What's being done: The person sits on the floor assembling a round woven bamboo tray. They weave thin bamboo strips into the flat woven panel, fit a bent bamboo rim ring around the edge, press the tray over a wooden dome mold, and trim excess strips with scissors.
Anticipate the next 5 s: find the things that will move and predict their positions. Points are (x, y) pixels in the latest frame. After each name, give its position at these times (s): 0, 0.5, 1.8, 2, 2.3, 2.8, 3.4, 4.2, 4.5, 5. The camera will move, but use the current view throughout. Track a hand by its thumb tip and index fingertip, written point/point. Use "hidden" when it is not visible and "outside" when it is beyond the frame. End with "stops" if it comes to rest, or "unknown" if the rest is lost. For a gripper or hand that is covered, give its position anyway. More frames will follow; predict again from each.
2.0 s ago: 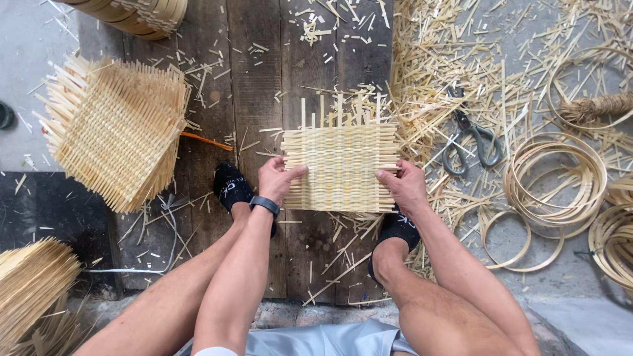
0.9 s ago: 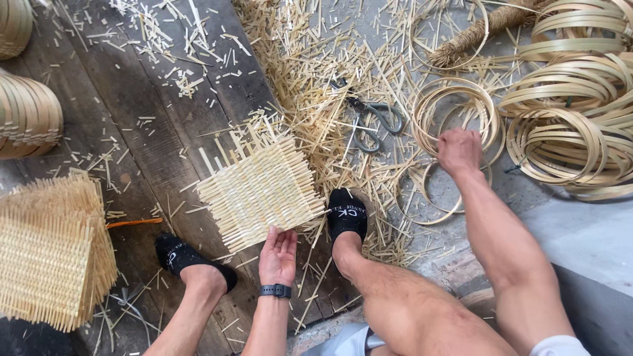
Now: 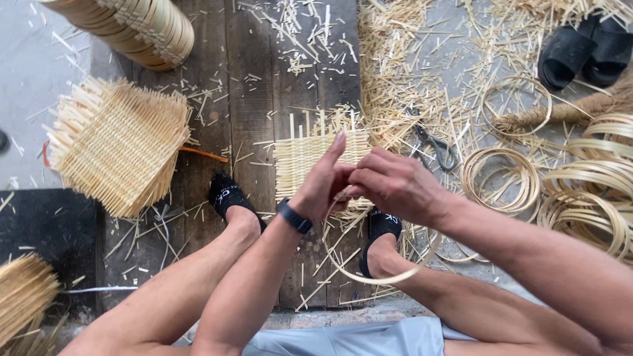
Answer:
woven bamboo panel (first tray): (312, 166) (312, 166) (312, 166) (312, 166) (312, 166) (312, 166) (312, 166) (335, 153) (334, 164) (339, 169)
bamboo rim ring: (381, 232) (367, 217) (332, 169) (330, 175) (330, 173) (331, 173) (333, 173) stops
left hand: (338, 139)/(357, 178) (325, 147)/(346, 180) (290, 140)/(296, 146) (299, 158)/(294, 156) (298, 168)/(293, 159) (299, 166)/(294, 161) (301, 168)/(298, 166) (332, 138)/(333, 131) stops
right hand: (351, 191)/(355, 179) (343, 179)/(348, 167) (374, 160)/(371, 157) (363, 164)/(365, 163) (362, 166)/(364, 161) (361, 166)/(365, 162) (361, 166)/(366, 163) (324, 214)/(323, 171) (337, 208)/(340, 211) (336, 205)/(334, 207)

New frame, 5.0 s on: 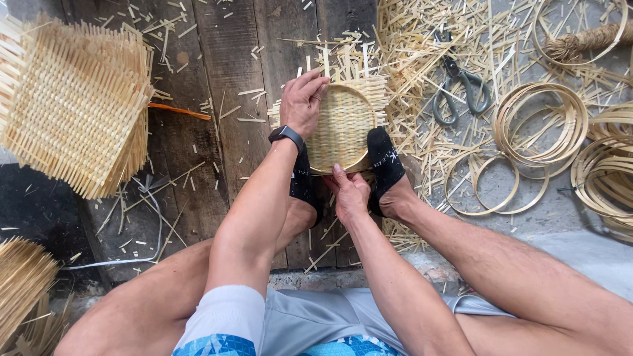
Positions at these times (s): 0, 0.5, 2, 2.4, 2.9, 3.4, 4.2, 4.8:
woven bamboo panel (first tray): (336, 127) (342, 118) (326, 111) (327, 114) (327, 113) (330, 107) (336, 116) (335, 120)
bamboo rim ring: (333, 128) (336, 128) (326, 111) (326, 114) (327, 113) (330, 107) (336, 116) (335, 120)
round wooden dome mold: hidden hidden (326, 110) (328, 114) (328, 114) (332, 108) (337, 118) (336, 122)
large metal scissors: (456, 81) (456, 81) (456, 81) (459, 103) (464, 102) (450, 108) (398, 100) (392, 102)
left hand: (330, 82)/(330, 73) (327, 88)/(330, 87) (315, 154)/(324, 144) (352, 132)/(317, 88) (352, 135)/(318, 88) (356, 129)/(336, 86) (355, 144)/(344, 95) (351, 152)/(351, 102)
right hand: (335, 161)/(334, 162) (322, 173)/(319, 126) (451, 119)/(468, 104) (457, 129)/(462, 118) (445, 113)/(444, 112) (433, 125)/(451, 130) (404, 110)/(422, 103) (412, 106)/(419, 105)

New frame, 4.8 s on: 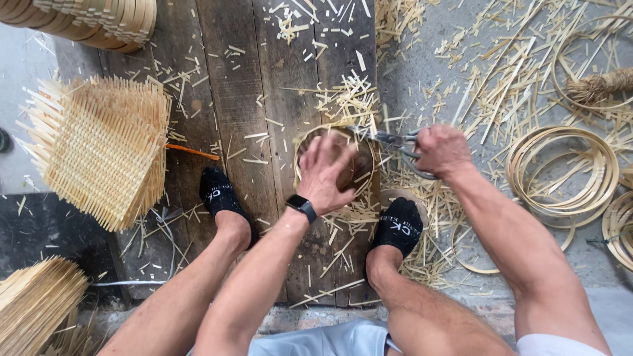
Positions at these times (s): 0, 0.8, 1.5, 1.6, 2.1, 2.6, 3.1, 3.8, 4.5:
woven bamboo panel (first tray): (336, 161) (337, 166) (339, 164) (338, 163) (340, 171) (339, 168) (335, 168) (335, 168) (348, 173)
bamboo rim ring: (336, 161) (337, 166) (339, 164) (338, 163) (340, 171) (339, 168) (335, 168) (335, 168) (348, 173)
round wooden dome mold: (337, 163) (337, 168) (339, 164) (338, 163) (341, 171) (340, 169) (336, 167) (337, 169) (350, 179)
large metal scissors: (398, 142) (389, 142) (402, 162) (401, 161) (391, 150) (401, 148) (398, 144) (396, 140) (454, 120)
left hand: (352, 192)/(352, 145) (347, 194)/(357, 149) (370, 161)/(313, 145) (368, 163)/(314, 144) (360, 191)/(343, 141) (353, 194)/(352, 146) (362, 185)/(337, 140) (348, 199)/(360, 160) (351, 136)/(345, 131)
right hand: (421, 144)/(429, 144) (415, 140)/(425, 140) (410, 176)/(432, 165) (411, 172)/(429, 170) (416, 155)/(426, 147) (421, 147)/(431, 148) (411, 149)/(427, 139) (414, 148)/(431, 153) (378, 163)/(384, 164)

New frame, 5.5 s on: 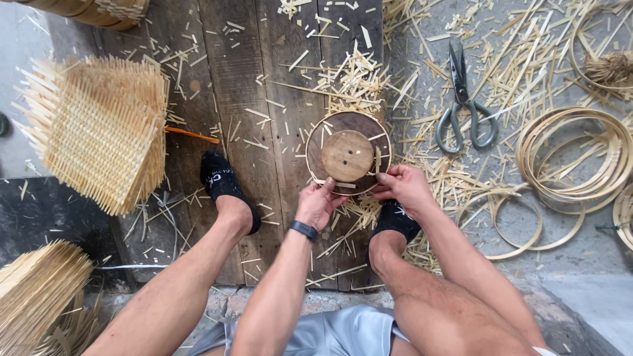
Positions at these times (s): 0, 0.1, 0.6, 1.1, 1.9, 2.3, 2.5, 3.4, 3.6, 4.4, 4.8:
woven bamboo panel (first tray): (348, 153) (349, 153) (349, 139) (319, 141) (222, 0) stops
bamboo rim ring: (348, 153) (349, 153) (349, 141) (319, 141) (222, 0) stops
round wooden dome mold: (347, 155) (348, 157) (350, 171) (389, 137) (373, 172) (313, 132) (309, 131) (284, 179) stops
woven bamboo panel (second tray): (95, 138) (95, 138) (95, 138) (95, 138) (95, 138) (95, 138) (87, 134) (124, 125) (128, 123) (116, 121) (260, 118)
left hand: (327, 173)/(332, 176) (334, 179)/(337, 181) (327, 154)/(327, 135) (285, 116)/(280, 114) (248, 48)/(251, 36) (228, 81)/(183, 38) (176, 141)/(112, 99) (207, 167)/(149, 133) (206, 168)/(152, 135) (165, 166)/(136, 135) (279, 170)/(294, 151)
right hand: (381, 173)/(381, 176) (377, 174)/(378, 177) (345, 168)/(380, 129) (461, 155)/(434, 134) (431, 200)/(423, 181) (384, 157)/(381, 141) (389, 150)/(385, 138) (384, 166)/(376, 165) (382, 168)/(374, 166) (385, 166)/(375, 162) (422, 140)/(392, 141)

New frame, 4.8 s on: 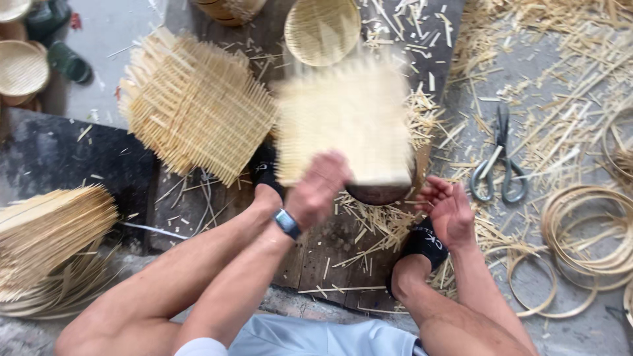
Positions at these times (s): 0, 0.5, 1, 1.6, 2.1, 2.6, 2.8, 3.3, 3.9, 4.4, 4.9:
woven bamboo panel (second tray): (342, 124) (381, 170) (378, 176) (380, 171) stops
bamboo rim ring: hidden (533, 286) (533, 286) (513, 286) (550, 260) (431, 259) (418, 247) (389, 202) (382, 171) stops
left hand: (327, 178)/(348, 163) (342, 170)/(332, 156) (332, 176)/(323, 163) (303, 154)/(286, 136) (426, 133)/(438, 160) (402, 161)/(388, 180) (393, 153)/(381, 171) (345, 136)/(352, 150) (342, 159)/(343, 150) stops
right hand: (460, 186)/(430, 181) (413, 187)/(418, 182) (419, 193)/(428, 187) (544, 284)/(548, 281) (513, 287)/(513, 268) (470, 172)/(480, 201) (469, 173)/(470, 200) (453, 163)/(442, 179) (418, 172)/(422, 164) stops

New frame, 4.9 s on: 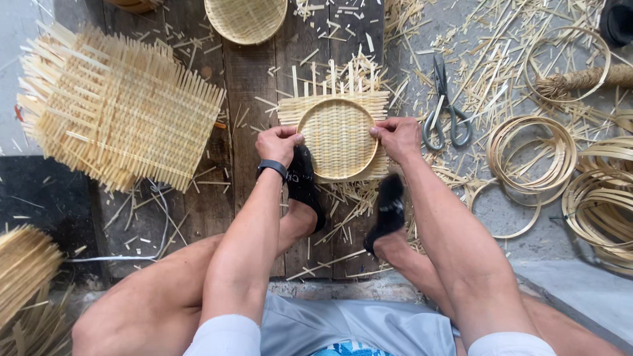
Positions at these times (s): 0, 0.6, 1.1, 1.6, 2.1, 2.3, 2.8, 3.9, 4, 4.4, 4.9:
large metal scissors: (444, 105) (444, 105) (444, 105) (444, 105) (444, 105) (444, 105) (444, 105) (436, 138) (440, 140) (381, 166) (395, 148)
woven bamboo panel (second tray): (335, 136) (339, 127) (343, 131) (344, 132) (338, 140) (337, 140) (339, 140) (352, 129) (351, 136) (343, 137) (350, 140)
bamboo rim ring: (337, 138) (339, 135) (341, 138) (339, 136) (337, 138) (337, 138) (340, 139) (354, 128) (352, 136) (345, 136) (351, 139)
left hand: (301, 134)/(295, 128) (331, 110)/(330, 94) (334, 105)/(334, 98) (333, 105)/(336, 98) (335, 100)/(333, 103) (331, 93)/(328, 98) (332, 95)/(322, 104) (361, 158)/(351, 107) (358, 166)/(360, 114) (360, 159)/(344, 113) (367, 165)/(357, 121)
right hand: (372, 129)/(376, 121) (315, 187)/(318, 134) (318, 187)/(321, 144) (326, 163)/(331, 134) (347, 101)/(347, 104) (347, 103)/(353, 123) (366, 92)/(374, 103) (422, 159)/(427, 155) (420, 158)/(425, 161) (374, 181)/(380, 189) (411, 157)/(422, 152)

